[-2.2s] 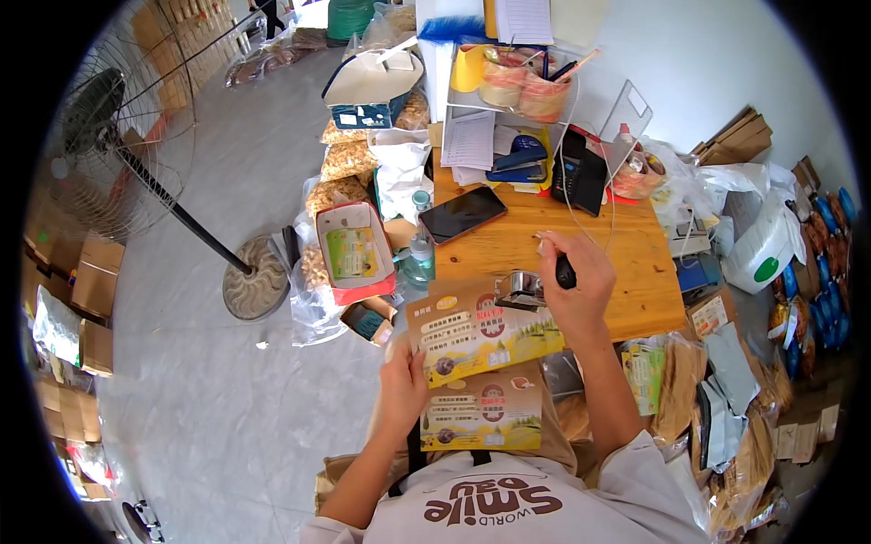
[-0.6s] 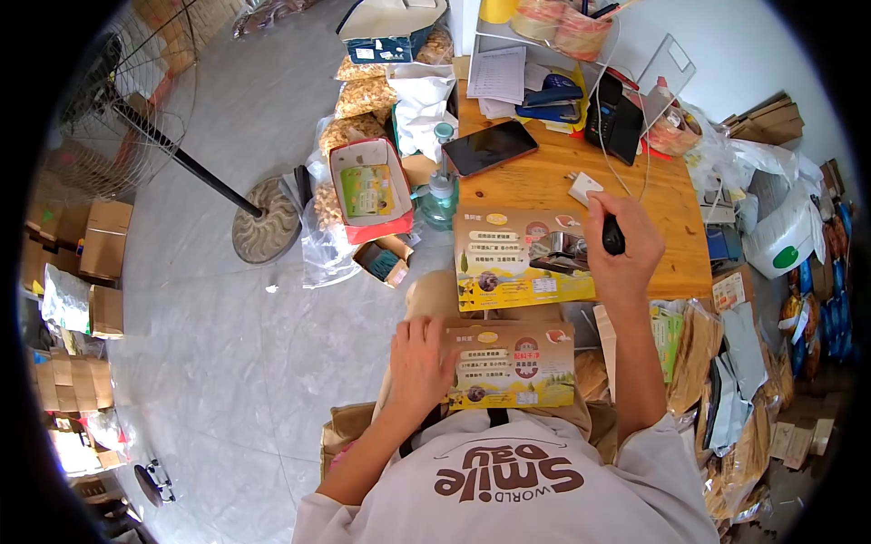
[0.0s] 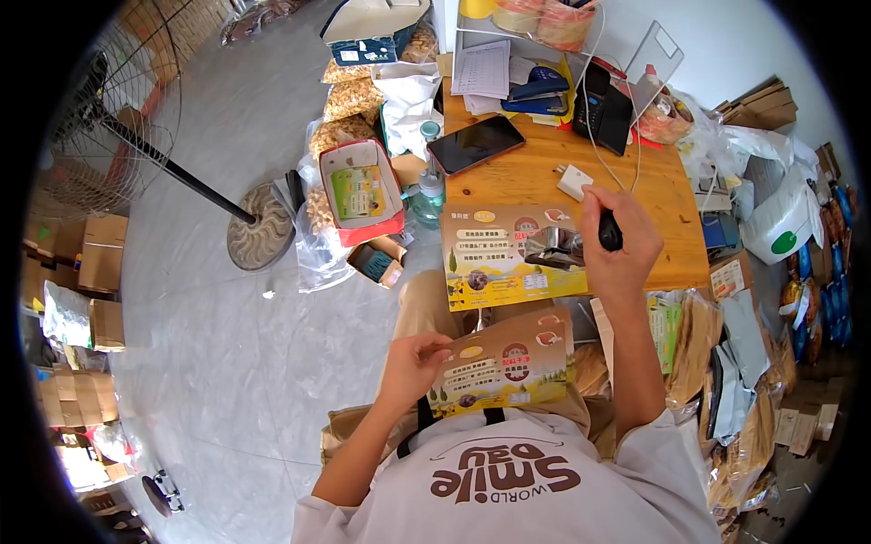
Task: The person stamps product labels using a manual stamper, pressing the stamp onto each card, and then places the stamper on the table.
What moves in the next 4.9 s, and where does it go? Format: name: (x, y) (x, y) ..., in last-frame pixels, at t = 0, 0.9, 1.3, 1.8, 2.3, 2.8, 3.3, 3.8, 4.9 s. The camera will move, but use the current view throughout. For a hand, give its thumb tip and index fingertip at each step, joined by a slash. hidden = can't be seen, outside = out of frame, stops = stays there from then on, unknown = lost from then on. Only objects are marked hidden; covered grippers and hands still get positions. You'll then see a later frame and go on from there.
metal stamper with black handle: (572, 243) (572, 244) (550, 235) (493, 213) (490, 214) (596, 225) (603, 242) (556, 226) (589, 215)
brown and yellow label card: (514, 254) (514, 254) (514, 254) (514, 254) (514, 254) (514, 254) (499, 243) (496, 325) (493, 362)
left hand: (447, 355)/(447, 348) (454, 350)/(457, 342) (450, 335)/(445, 332) (458, 282)/(443, 276) (455, 275)/(438, 285) (447, 274)/(439, 282) (432, 269)/(430, 277) (429, 351)/(424, 359) (452, 271)/(441, 283)
right hand: (587, 200)/(593, 194) (584, 202)/(589, 196) (557, 193)/(562, 187) (495, 176)/(494, 170) (487, 188)/(488, 181) (618, 174)/(622, 160) (631, 193)/(632, 176) (572, 180)/(575, 170) (612, 172)/(615, 149)

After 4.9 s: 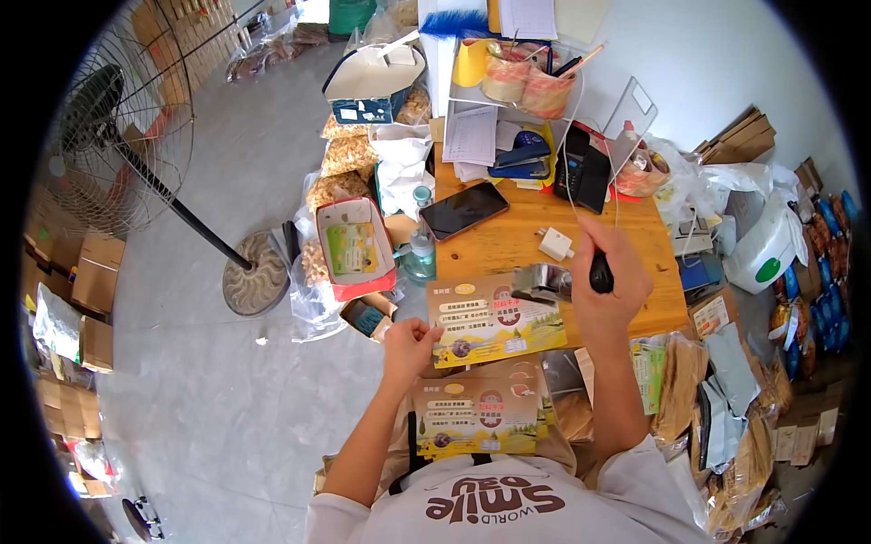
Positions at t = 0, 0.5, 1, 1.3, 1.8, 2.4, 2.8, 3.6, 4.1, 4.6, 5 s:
metal stamper with black handle: (559, 282) (569, 304) (528, 292) (477, 285) (482, 280) (565, 326) (573, 315) (475, 290) (559, 317) (587, 325) (588, 325)
brown and yellow label card: (495, 318) (496, 323) (478, 383) (483, 417) (480, 422) (480, 422) (480, 422) hidden hidden hidden hidden
brown and yellow label card: hidden hidden (489, 315) (489, 315) (489, 315) (491, 324) (481, 367) (477, 413) stops
brown and yellow label card: hidden hidden hidden hidden hidden hidden (495, 309) (495, 309) (488, 323) stops
left hand: (441, 329)/(430, 340) (425, 337)/(421, 338) (418, 396)/(410, 403) (432, 428)/(413, 430) (435, 329)/(423, 337) (427, 331)/(423, 335) (414, 369)/(412, 370) (433, 337)/(418, 343) (428, 331)/(417, 340) stops
right hand: (580, 242)/(582, 223) (588, 268)/(591, 250) (540, 257)/(541, 243) (479, 255)/(477, 244) (485, 252)/(483, 234) (587, 289)/(590, 268) (597, 279)/(600, 265) (474, 265)/(471, 253) (582, 279)/(583, 255) (613, 289)/(617, 270) (615, 289)/(621, 269)

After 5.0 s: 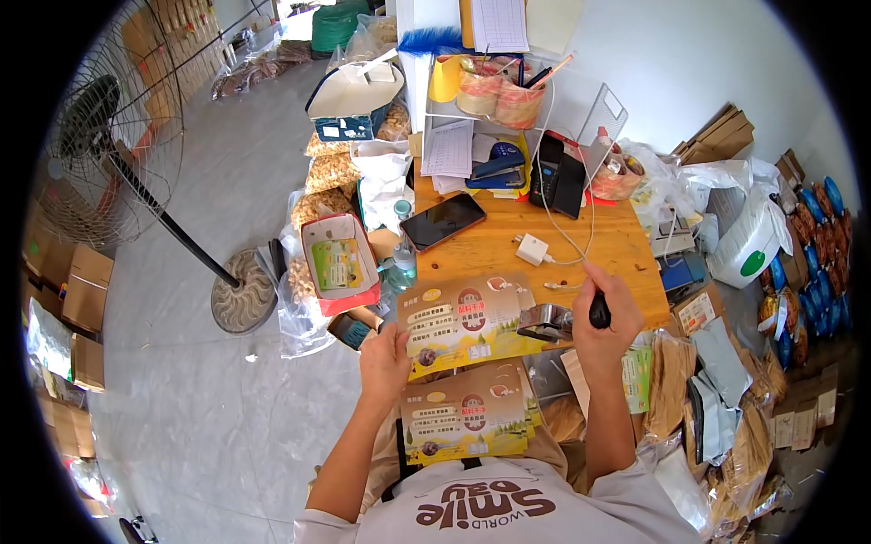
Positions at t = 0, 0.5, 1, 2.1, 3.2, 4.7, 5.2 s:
metal stamper with black handle: (562, 320) (542, 310) (449, 286) (549, 316) (452, 285) (558, 322) (550, 321)
brown and yellow label card: (465, 322) (465, 394) (464, 416) (464, 416) hidden hidden hidden
brown and yellow label card: hidden (469, 315) (469, 315) (471, 318) (465, 422) stops
brown and yellow label card: hidden hidden hidden hidden (469, 319) (465, 317) (465, 357)
left hand: (406, 335)/(398, 344) (409, 400)/(405, 404) (411, 340)/(401, 342) (401, 337)/(398, 338) (417, 334)/(407, 342) (401, 339)/(395, 348) (404, 373)/(400, 378)
right hand: (587, 283)/(590, 263) (569, 273)/(566, 256) (449, 256)/(445, 244) (576, 277)/(574, 260) (450, 261)/(445, 248) (586, 290)/(588, 268) (580, 290)/(581, 268)

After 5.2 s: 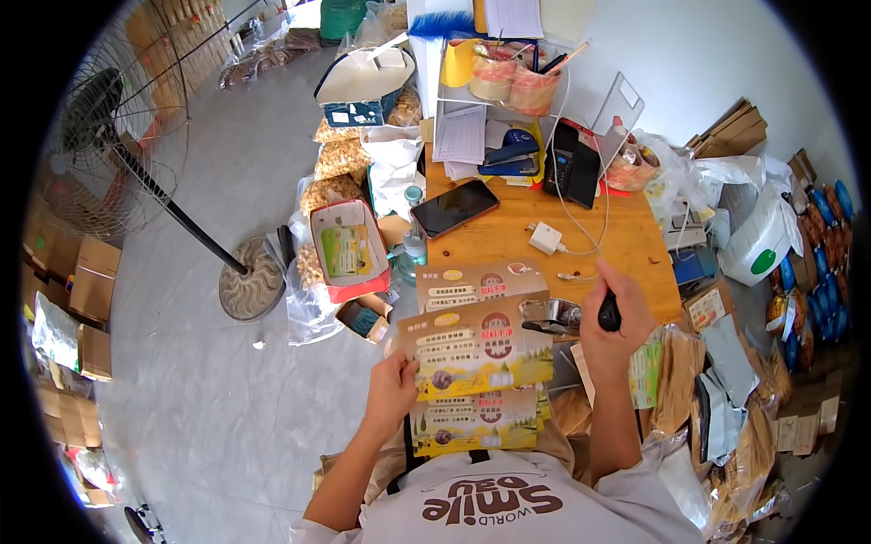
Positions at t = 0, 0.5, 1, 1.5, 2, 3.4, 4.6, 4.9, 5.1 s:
metal stamper with black handle: (566, 316) (469, 272) (456, 273) (523, 275) (576, 323) (495, 269) (569, 323) (566, 317) (544, 302)
brown and yellow label card: (476, 348) (477, 415) (474, 408) (474, 408) (474, 408) hidden hidden hidden hidden
brown and yellow label card: (482, 287) (482, 287) (482, 287) (482, 287) (487, 311) (473, 409) (473, 409) (473, 409) hidden
brown and yellow label card: hidden hidden hidden hidden hidden (482, 313) (486, 315) (478, 320) (476, 379)
left hand: (413, 363)/(409, 368) (425, 429)/(410, 429) (407, 329)/(399, 334) (429, 318)/(419, 327) (421, 330)/(413, 336) (437, 326)/(425, 336) (425, 334)/(420, 339) (409, 345)/(405, 345) (411, 388)/(403, 395)
right hand: (597, 284)/(599, 261) (477, 242)/(468, 226) (456, 250)/(449, 235) (547, 242)/(546, 215) (597, 292)/(600, 275) (509, 238)/(506, 212) (595, 290)/(599, 269) (593, 285)/(596, 265) (568, 269)/(565, 251)

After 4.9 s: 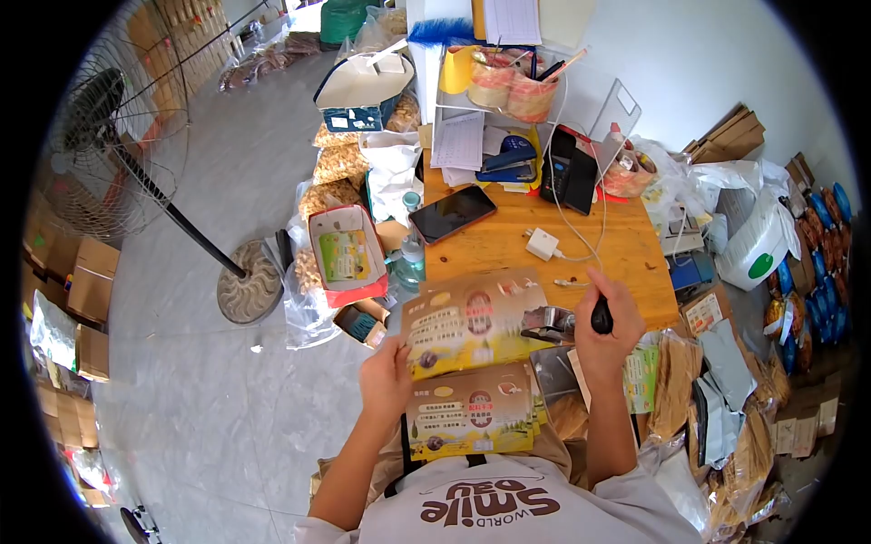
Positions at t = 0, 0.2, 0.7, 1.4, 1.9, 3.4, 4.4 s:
metal stamper with black handle: (562, 322) (540, 308) (462, 288) (529, 308) (558, 334) (532, 304) (487, 295)
brown and yellow label card: (475, 325) (472, 384) (469, 414) (468, 412) (468, 412) hidden hidden
brown and yellow label card: hidden (479, 313) (479, 313) (479, 313) (477, 322) (469, 415) hidden
brown and yellow label card: hidden hidden hidden hidden hidden (479, 317) (467, 419)
left hand: (406, 350)/(402, 350) (408, 392)/(400, 400) (415, 421)/(397, 430) (429, 329)/(420, 341) (412, 342)/(409, 338) (421, 333)/(416, 342) (414, 426)/(401, 424)
right hand: (588, 290)/(591, 271) (564, 275)/(561, 258) (463, 264)/(454, 253) (553, 271)/(553, 246) (580, 304)/(583, 285) (555, 268)/(553, 242) (497, 268)/(489, 253)

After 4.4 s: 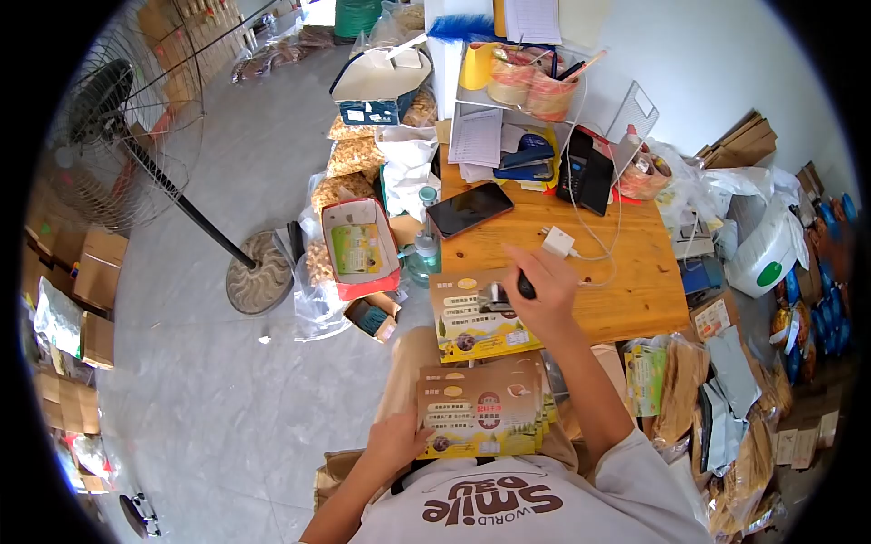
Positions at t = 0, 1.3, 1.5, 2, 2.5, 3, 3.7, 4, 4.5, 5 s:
metal stamper with black handle: (506, 292) (569, 329) (577, 328) (504, 287) (476, 281) (567, 326) (563, 355) (562, 358) (571, 357) (550, 325)
brown and yellow label card: (494, 314) (495, 315) (494, 313) (481, 408) (479, 412) (479, 412) (479, 412) (479, 412) (479, 412) hidden
brown and yellow label card: hidden hidden hidden (497, 312) (497, 312) (497, 312) (496, 313) (498, 313) (494, 314) (482, 412)
left hand: (424, 422)/(412, 419) (433, 329)/(429, 335) (423, 335)/(421, 334) (426, 417)/(414, 419) (430, 342)/(417, 345) (452, 320)/(435, 333) (434, 324)/(425, 332) (431, 327)/(429, 331) (429, 324)/(415, 334) (423, 406)/(411, 416)
right hand: (517, 265)/(510, 250) (589, 299)/(592, 279) (599, 298)/(602, 279) (512, 258)/(507, 241) (476, 261)/(471, 248) (599, 289)/(601, 268) (585, 326)/(586, 306) (583, 329)/(585, 309) (592, 328)/(595, 309) (567, 297)/(568, 276)

